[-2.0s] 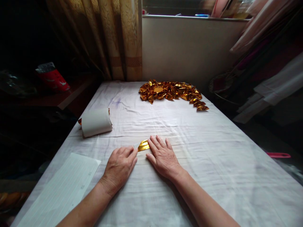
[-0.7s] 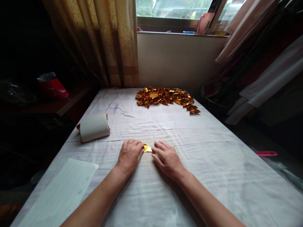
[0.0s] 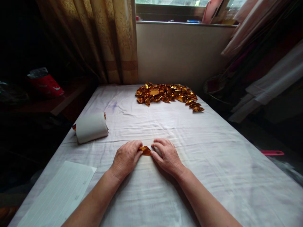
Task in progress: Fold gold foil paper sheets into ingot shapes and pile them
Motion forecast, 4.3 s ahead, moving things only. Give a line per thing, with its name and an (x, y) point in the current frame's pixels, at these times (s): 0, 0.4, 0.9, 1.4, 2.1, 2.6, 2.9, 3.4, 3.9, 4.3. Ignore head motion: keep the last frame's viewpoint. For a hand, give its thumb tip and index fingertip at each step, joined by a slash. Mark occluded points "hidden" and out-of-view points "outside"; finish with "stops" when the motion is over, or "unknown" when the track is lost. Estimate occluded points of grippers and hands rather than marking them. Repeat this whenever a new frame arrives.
gold foil paper ingot: (146, 151) (147, 146) (144, 142) (145, 146) (144, 148) (142, 148) (143, 148) (143, 148) (145, 148) (146, 148)
left hand: (140, 150)/(141, 149) (145, 152)/(149, 148) (145, 152)/(150, 150) (139, 152)/(144, 153) (141, 156)/(142, 156) (142, 156)/(142, 157) (143, 157)/(142, 157) (142, 157)/(142, 157) (141, 158)/(141, 158) (137, 158)/(142, 156)
right hand: (152, 152)/(151, 148) (153, 153)/(150, 148) (152, 152)/(148, 147) (151, 152)/(147, 149) (148, 155)/(146, 155) (146, 152)/(146, 153) (146, 151)/(146, 153) (145, 153)/(146, 151) (153, 145)/(147, 144) (156, 146)/(147, 141)

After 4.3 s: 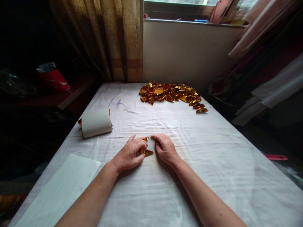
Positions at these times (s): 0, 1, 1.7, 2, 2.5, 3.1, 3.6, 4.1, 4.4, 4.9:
gold foil paper ingot: (149, 145) (145, 146) (142, 143) stops
left hand: (141, 154)/(145, 152) (140, 147)/(143, 148) (142, 155)/(145, 153) (143, 157)/(147, 153) (143, 154)/(144, 152) (144, 153)/(144, 151) (144, 153)/(143, 154) (144, 153)/(143, 156) (144, 154)/(147, 148) (144, 156)/(148, 152)
right hand: (158, 144)/(150, 138) (152, 149)/(148, 149) (151, 153)/(149, 153) (149, 148)/(149, 150) (155, 152)/(146, 148) (156, 150)/(144, 144) (151, 149)/(146, 147) (147, 148)/(150, 148) (146, 147)/(150, 149) (149, 146)/(149, 147)

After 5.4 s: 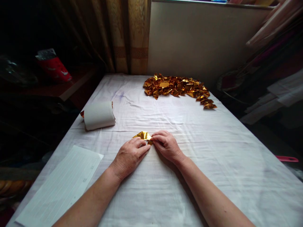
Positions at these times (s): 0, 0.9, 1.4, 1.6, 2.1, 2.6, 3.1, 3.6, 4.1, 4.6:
left hand: (148, 151)/(152, 148) (148, 151)/(151, 147) (146, 155)/(150, 152) (145, 154)/(149, 154) (134, 145)/(138, 144) (135, 147)/(137, 142) (137, 147)/(139, 143) (138, 143)/(139, 142) (138, 143)/(138, 143) (137, 139)/(138, 137)
right hand: (154, 140)/(150, 141) (153, 140)/(150, 141) (152, 140)/(150, 142) (153, 140)/(151, 141) (150, 144)/(147, 143) (146, 150)/(147, 144) (146, 144)/(148, 143) (147, 145)/(148, 144) (151, 140)/(150, 142) (154, 136)/(152, 137)

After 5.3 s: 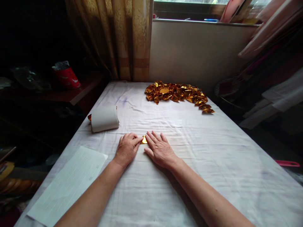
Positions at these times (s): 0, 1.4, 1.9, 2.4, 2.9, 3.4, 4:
left hand: (139, 142)/(143, 139) (137, 152)/(144, 144) (142, 143)/(143, 142) (142, 144)/(143, 141) (142, 144)/(144, 142) (146, 150)/(148, 149) (145, 151)/(148, 148)
right hand: (145, 149)/(145, 136) (149, 149)/(150, 136) (150, 148)/(149, 135) (155, 140)/(152, 140) (154, 140)/(154, 140) (153, 141)/(154, 140) (159, 137)/(155, 137)

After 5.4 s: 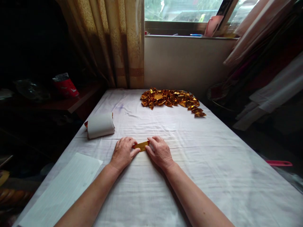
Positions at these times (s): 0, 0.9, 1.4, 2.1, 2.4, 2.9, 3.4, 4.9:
gold foil paper ingot: (143, 146) (142, 130) (143, 127) (141, 123) stops
left hand: (138, 149)/(136, 146) (137, 130)/(136, 133) (139, 129)/(138, 131) (136, 129)/(135, 127) (136, 129)/(136, 129) stops
right hand: (147, 146)/(146, 140) (147, 127)/(146, 132) (147, 129)/(146, 130) (148, 128)/(146, 126) (148, 128)/(146, 126) (149, 127)/(147, 128) (150, 127)/(147, 128) (147, 128)/(145, 131)

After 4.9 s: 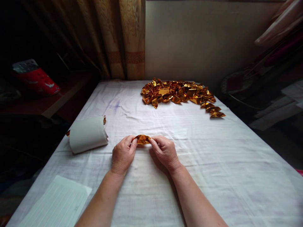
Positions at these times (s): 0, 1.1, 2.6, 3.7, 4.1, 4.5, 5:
gold foil paper ingot: (143, 139) (146, 134) (224, 120) stops
left hand: (135, 139)/(137, 140) (137, 140)/(135, 136) (135, 140)/(136, 140) (120, 132)/(118, 125) (102, 132)/(88, 126) (103, 133)/(96, 125) (104, 134)/(96, 123)
right hand: (151, 139)/(148, 142) (157, 136)/(155, 135) (235, 126)/(234, 123) (194, 129)/(191, 126) (180, 132)/(176, 131) stops

